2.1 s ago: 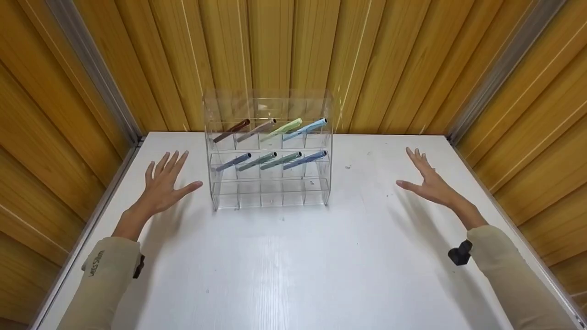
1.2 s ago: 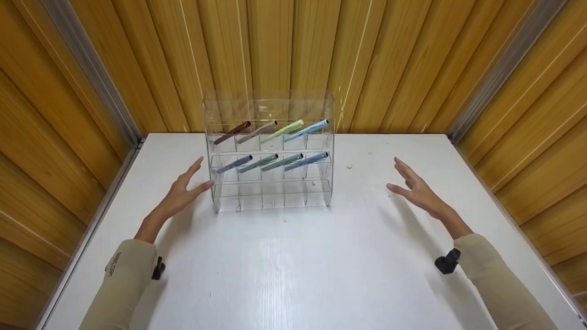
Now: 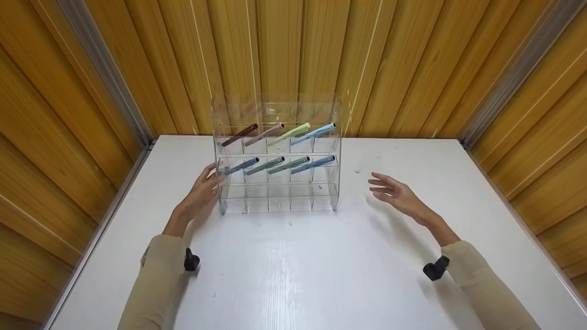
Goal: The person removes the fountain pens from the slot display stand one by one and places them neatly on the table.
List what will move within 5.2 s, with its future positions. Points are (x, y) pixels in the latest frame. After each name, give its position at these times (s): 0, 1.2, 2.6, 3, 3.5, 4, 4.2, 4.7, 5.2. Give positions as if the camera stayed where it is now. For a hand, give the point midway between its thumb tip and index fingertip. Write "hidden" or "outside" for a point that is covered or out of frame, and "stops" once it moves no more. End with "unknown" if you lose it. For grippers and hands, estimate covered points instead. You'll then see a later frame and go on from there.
blue fountain pen: (313, 164) (313, 164) (314, 164) (313, 165) (316, 163) (328, 157) (333, 156) (342, 159) (365, 162)
right hand: (377, 187) (352, 174) (323, 165) (322, 166) (324, 165) (338, 154) (348, 149) (353, 151) (376, 152)

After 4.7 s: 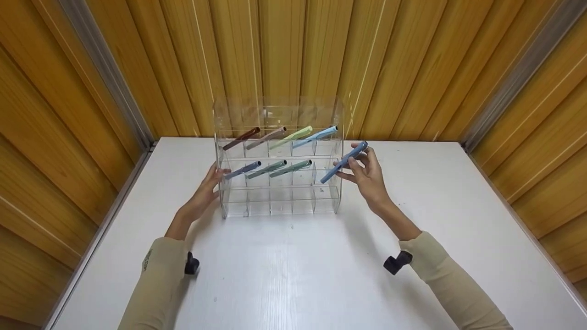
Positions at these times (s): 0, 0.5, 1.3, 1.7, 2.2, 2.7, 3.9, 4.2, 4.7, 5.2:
blue fountain pen: (344, 162) (366, 165) (387, 180) (382, 192) (381, 207) (382, 213) stops
right hand: (355, 154) (378, 156) (395, 167) (389, 180) (384, 197) (383, 203) (387, 202) (392, 195) (383, 192) (365, 188)

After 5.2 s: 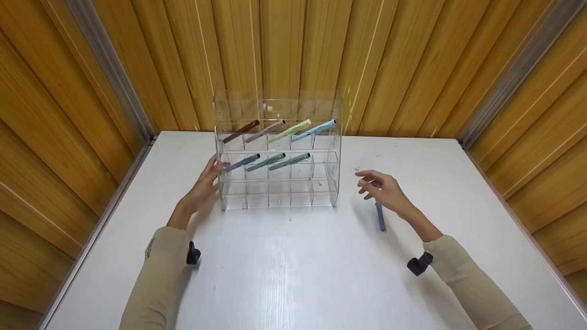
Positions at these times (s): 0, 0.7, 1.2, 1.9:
right hand: (362, 182) (338, 171) (321, 162) (304, 158)

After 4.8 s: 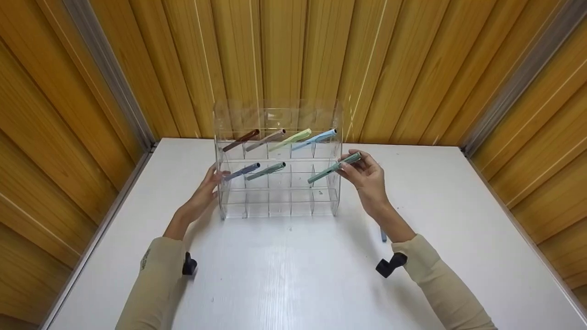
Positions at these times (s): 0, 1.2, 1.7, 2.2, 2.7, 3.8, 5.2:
sage green fountain pen: (335, 168) (361, 178) (378, 184) (388, 191) (393, 194) (397, 207) (394, 218)
right hand: (350, 162) (374, 163) (389, 167) (398, 176) (401, 181) (400, 195) (396, 207)

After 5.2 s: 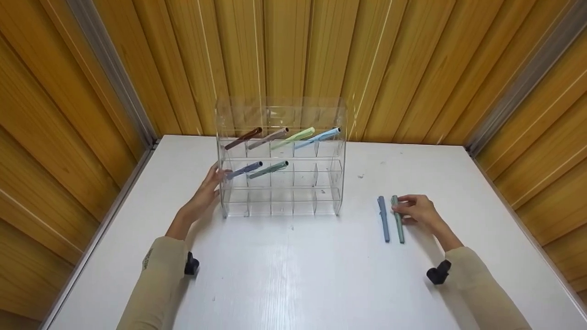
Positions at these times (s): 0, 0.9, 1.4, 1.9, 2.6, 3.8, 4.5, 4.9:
right hand: (399, 207) (405, 205) (402, 200) (374, 194) (341, 183) (296, 170) (279, 170) (281, 170)

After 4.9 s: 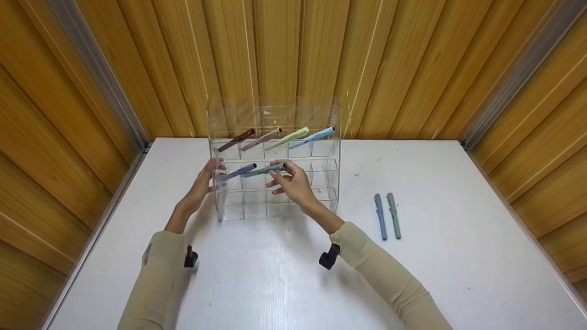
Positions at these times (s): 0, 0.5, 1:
teal green fountain pen: (264, 171) (271, 168) (285, 162)
right hand: (276, 171) (283, 168) (300, 158)

